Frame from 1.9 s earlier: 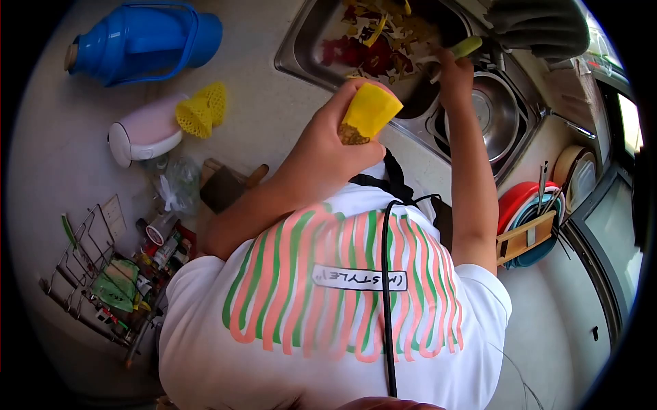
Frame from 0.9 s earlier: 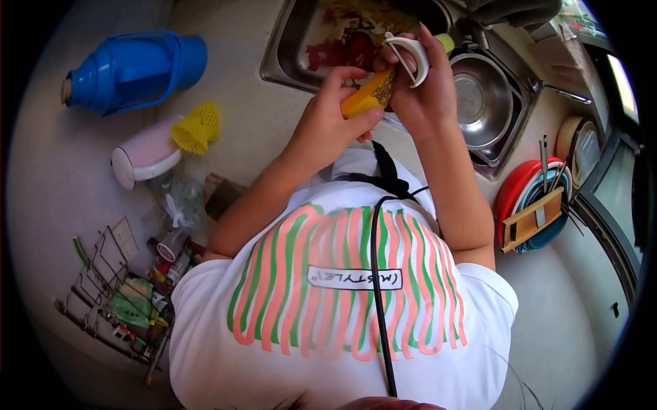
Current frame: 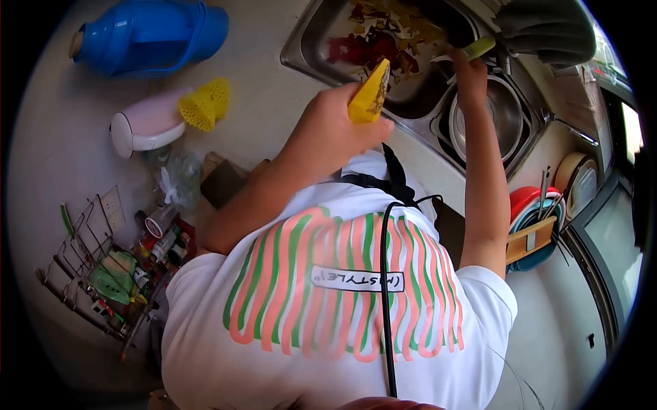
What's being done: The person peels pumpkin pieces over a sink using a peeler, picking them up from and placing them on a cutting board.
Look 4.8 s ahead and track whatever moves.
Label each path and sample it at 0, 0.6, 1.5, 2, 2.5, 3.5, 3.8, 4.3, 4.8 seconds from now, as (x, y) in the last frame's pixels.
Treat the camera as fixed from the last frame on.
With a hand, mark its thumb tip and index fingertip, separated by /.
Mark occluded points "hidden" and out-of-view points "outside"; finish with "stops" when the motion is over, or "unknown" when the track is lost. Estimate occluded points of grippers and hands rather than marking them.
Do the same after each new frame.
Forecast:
green-handled peeler: (462, 54) (454, 42) (434, 33) (375, 71) (259, 169) (415, 73) (457, 40) (425, 70) (440, 48)
tapered pumpkin slice: (371, 93) (391, 118) (366, 104) (313, 121) (273, 161) (395, 108) (405, 114) (394, 103) (355, 113)
left hand: (395, 132)/(374, 119) (398, 155)/(393, 143) (385, 147)/(369, 132) (265, 149)/(304, 133) (252, 205)/(235, 185) (415, 142)/(410, 131) (427, 151)/(417, 115) (422, 141)/(412, 112) (376, 153)/(351, 114)
right hand: (451, 47)/(449, 50) (435, 41)/(433, 44) (419, 45)/(429, 43) (363, 57)/(356, 59) (253, 138)/(244, 171) (398, 55)/(378, 53) (442, 33)/(442, 38) (407, 54)/(391, 57) (423, 42)/(427, 47)

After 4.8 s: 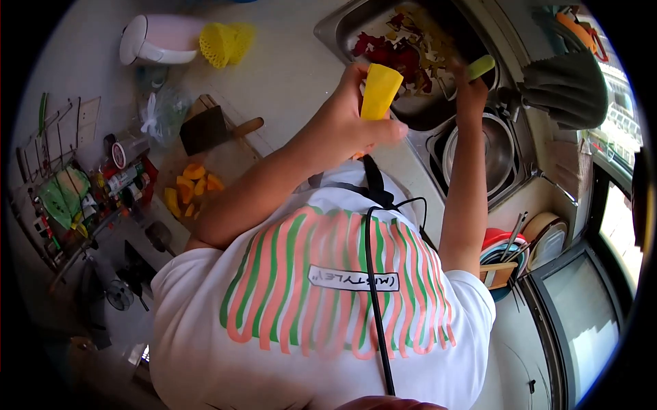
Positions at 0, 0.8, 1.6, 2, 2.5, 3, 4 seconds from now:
green-handled peeler: (467, 74) (345, 89) (307, 142) (190, 199) (317, 143) (439, 94) (496, 82)
tapered pumpkin slice: (379, 94) (226, 195) (224, 194) (224, 194) (224, 194) (224, 194) hidden
broad pumpkin slice: (189, 210) (189, 210) (201, 220) (200, 212) (308, 170) (407, 137) (425, 87)
left hand: (402, 126)/(388, 85) (217, 208)/(203, 205) (209, 221)/(199, 220) (210, 223)/(206, 208) (319, 198)/(325, 174) (421, 167)/(410, 142) (424, 120)/(427, 115)
right hand: (455, 63)/(455, 69) (342, 75)/(339, 81) (299, 129)/(298, 132) (182, 197)/(187, 193) (290, 136)/(299, 133) (440, 79)/(428, 74) (496, 60)/(485, 61)

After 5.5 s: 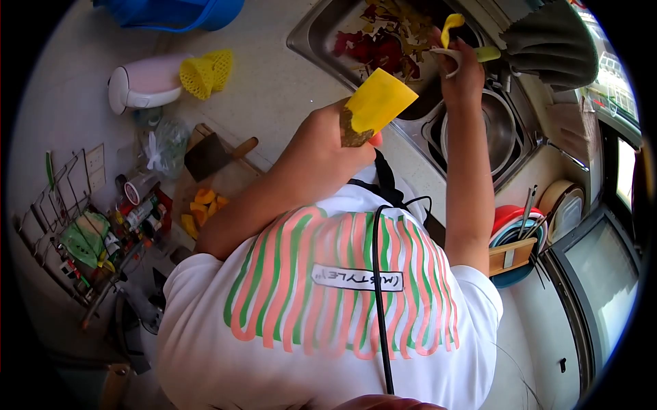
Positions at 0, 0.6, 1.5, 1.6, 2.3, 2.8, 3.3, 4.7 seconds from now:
green-handled peeler: (466, 57) (421, 93) (421, 62) (417, 59) (424, 57) (459, 42) (455, 45) (415, 64)
broad pumpkin slice: (374, 107) (371, 46) (399, 105) (397, 103) (397, 99) (379, 98) (396, 131) (391, 100)
left hand: (371, 143)/(372, 134) (382, 59)/(384, 42) (420, 134)/(403, 139) (417, 133)/(403, 137) (421, 133)/(402, 134) (405, 136)/(387, 134) (407, 182)/(393, 172) (405, 131)/(395, 134)
right hand: (462, 42)/(450, 40) (412, 81)/(391, 65) (405, 45)/(389, 48) (402, 45)/(387, 48) (403, 50)/(394, 48) (447, 31)/(445, 29) (448, 30)/(440, 30) (391, 56)/(391, 57)

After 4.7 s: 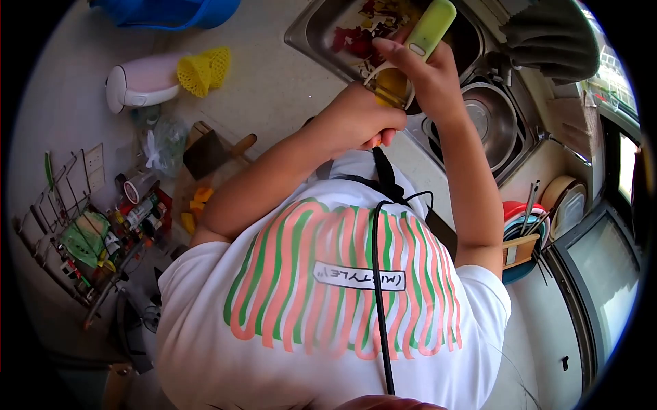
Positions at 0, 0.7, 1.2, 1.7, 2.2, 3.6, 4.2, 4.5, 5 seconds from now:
green-handled peeler: (413, 55) (438, 42) (428, 59) (423, 59) (420, 45) (315, 139) (251, 194) (318, 147) (461, 49)
broad pumpkin slice: (389, 92) (398, 101) (399, 107) (384, 121) (232, 171) hidden (189, 277) hidden hidden
small pumpkin piece: hidden hidden hidden (205, 233) (205, 233) (191, 248) (240, 237) (289, 212) (334, 156)
left hand: (404, 123)/(393, 127) (401, 138)/(392, 129) (405, 141)/(394, 137) (401, 155)/(390, 148) (256, 131)/(294, 133) (200, 241)/(190, 234) (281, 237)/(284, 214) (339, 216)/(329, 212) (377, 180)/(368, 159)
right hand: (388, 47)/(388, 49) (423, 32)/(419, 33) (417, 37)/(415, 39) (414, 39)/(410, 40) (413, 46)/(413, 46) (300, 128)/(298, 124) (229, 193)/(238, 185) (291, 152)/(297, 146) (446, 41)/(442, 42)

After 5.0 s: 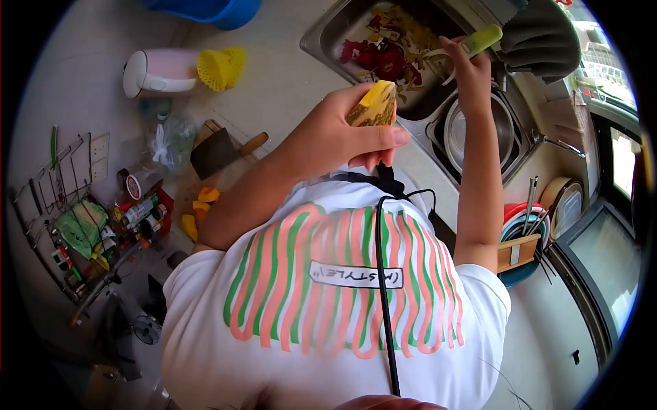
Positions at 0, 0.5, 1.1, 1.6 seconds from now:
green-handled peeler: (462, 50) (430, 54) (481, 41) (431, 56)
small pumpkin piece: (374, 107) (403, 83) (376, 92) (396, 83)
left hand: (404, 141)/(394, 126) (419, 119)/(404, 124) (395, 140)/(393, 128) (417, 122)/(404, 129)
right hand: (449, 43)/(446, 45) (409, 50)/(407, 53) (468, 34)/(464, 28) (407, 52)/(406, 52)

